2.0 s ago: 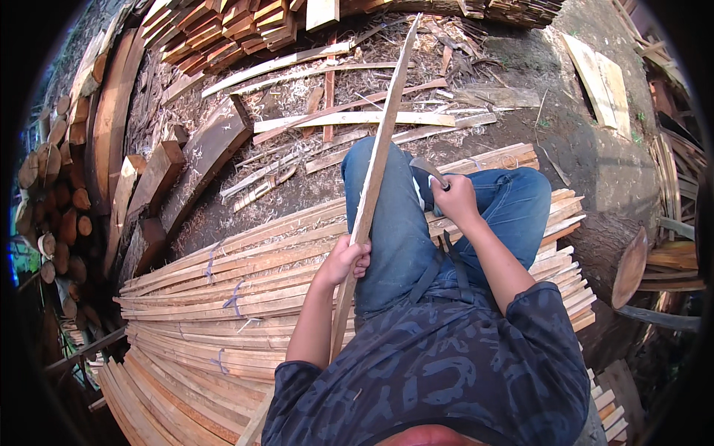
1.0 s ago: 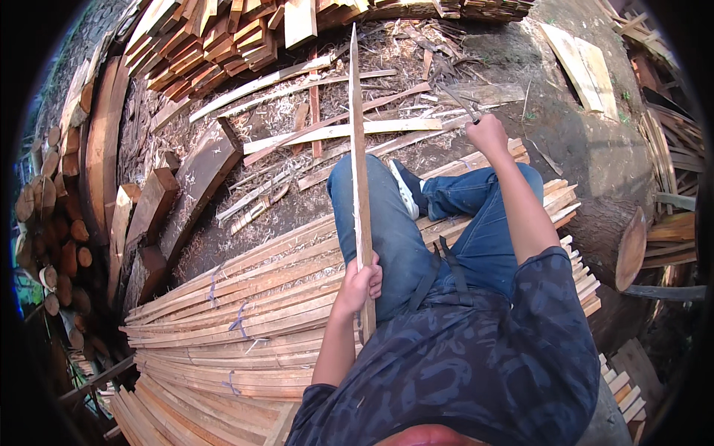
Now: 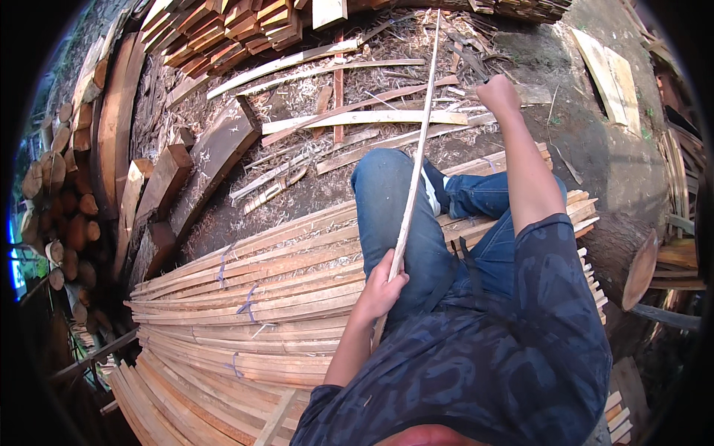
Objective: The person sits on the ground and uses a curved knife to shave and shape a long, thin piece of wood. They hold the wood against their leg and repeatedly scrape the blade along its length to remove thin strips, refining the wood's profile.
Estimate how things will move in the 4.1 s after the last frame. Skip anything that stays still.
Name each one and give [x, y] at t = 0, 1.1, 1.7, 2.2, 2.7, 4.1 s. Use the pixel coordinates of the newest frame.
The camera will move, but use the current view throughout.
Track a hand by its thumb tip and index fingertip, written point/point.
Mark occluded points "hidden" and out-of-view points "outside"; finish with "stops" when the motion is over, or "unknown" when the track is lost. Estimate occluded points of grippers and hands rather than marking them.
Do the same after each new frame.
curved knife with wooden handle: [473, 90] [463, 82] [463, 153] [449, 115] [443, 145] [520, 183]
left hand: [403, 273]/[401, 270] [403, 267]/[398, 265] [413, 257]/[382, 263] [415, 252]/[388, 257] [414, 249]/[387, 255] [459, 259]/[440, 234]
right hand: [479, 90]/[486, 93] [467, 99]/[476, 102] [469, 158]/[477, 154] [462, 115]/[467, 109] [459, 142]/[467, 138] [533, 186]/[512, 194]

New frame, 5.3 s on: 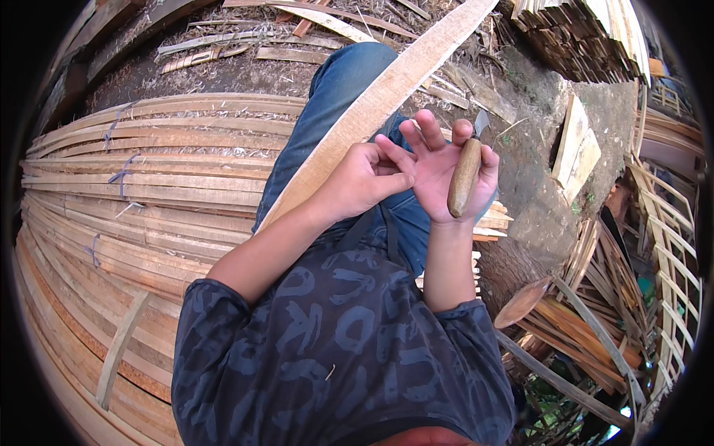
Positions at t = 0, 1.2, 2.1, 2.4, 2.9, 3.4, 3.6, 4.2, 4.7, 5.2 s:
long pointed wooden slat: [340, 142] [340, 142] [340, 142] [340, 142] [336, 150] [328, 158] [326, 161] [329, 159] [339, 148] [338, 147]
curved knife with wooden handle: [473, 147] [462, 189] [423, 189] [426, 171] [411, 160] [389, 165] [403, 155] [421, 149] [536, 118] [398, 135]
left hand: [412, 175]/[414, 172] [406, 216]/[412, 200] [420, 255]/[413, 238] [421, 246]/[406, 228] [316, 194]/[287, 159] [302, 193]/[283, 154] [300, 191]/[283, 152] stops
right hand: [491, 148]/[470, 129] [474, 197]/[434, 196] [410, 206]/[388, 207] [419, 202]/[393, 188] [408, 182]/[401, 177] [391, 185]/[402, 171] [407, 174]/[418, 161] [424, 166]/[435, 153] [516, 132]/[521, 135] [400, 150]/[422, 150]

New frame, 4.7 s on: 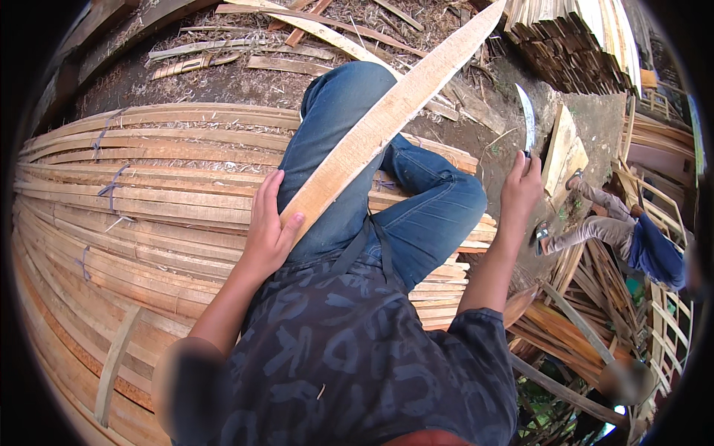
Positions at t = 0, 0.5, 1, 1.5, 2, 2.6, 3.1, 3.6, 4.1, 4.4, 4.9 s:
long pointed wooden slat: [337, 172] [336, 171] [357, 137] [339, 163] [340, 165] [337, 169] [335, 172] [339, 167] [336, 169] [331, 171] [331, 172]
curved knife with wooden handle: [530, 140] [395, 158] [476, 116] [480, 112] [439, 129] [421, 154] [443, 138] [494, 113] [449, 161] [418, 162] [418, 151]
right hand: [510, 154]/[514, 156] [396, 173]/[418, 174] [462, 141]/[474, 153] [467, 130]/[479, 143] [444, 145]/[462, 152] [426, 174]/[437, 162] [446, 154]/[464, 149] [480, 137]/[493, 144] [446, 163]/[432, 169] [409, 176]/[406, 175] [423, 167]/[442, 166]

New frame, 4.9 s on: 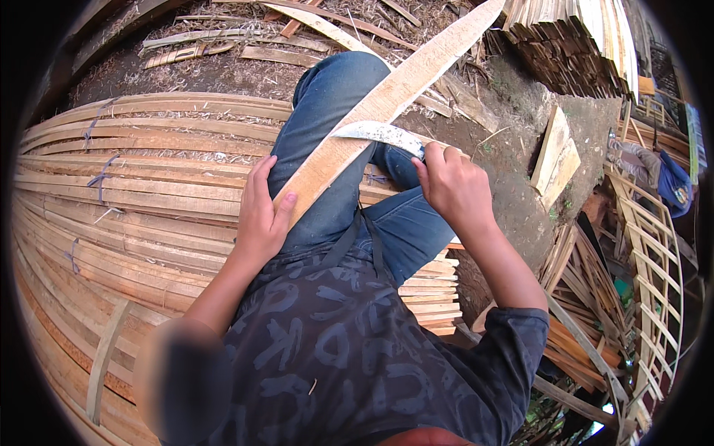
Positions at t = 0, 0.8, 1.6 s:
curved knife with wooden handle: [413, 145] [485, 138] [424, 122]
right hand: [417, 162]/[437, 161] [474, 138]/[487, 159] [426, 120]/[434, 133]

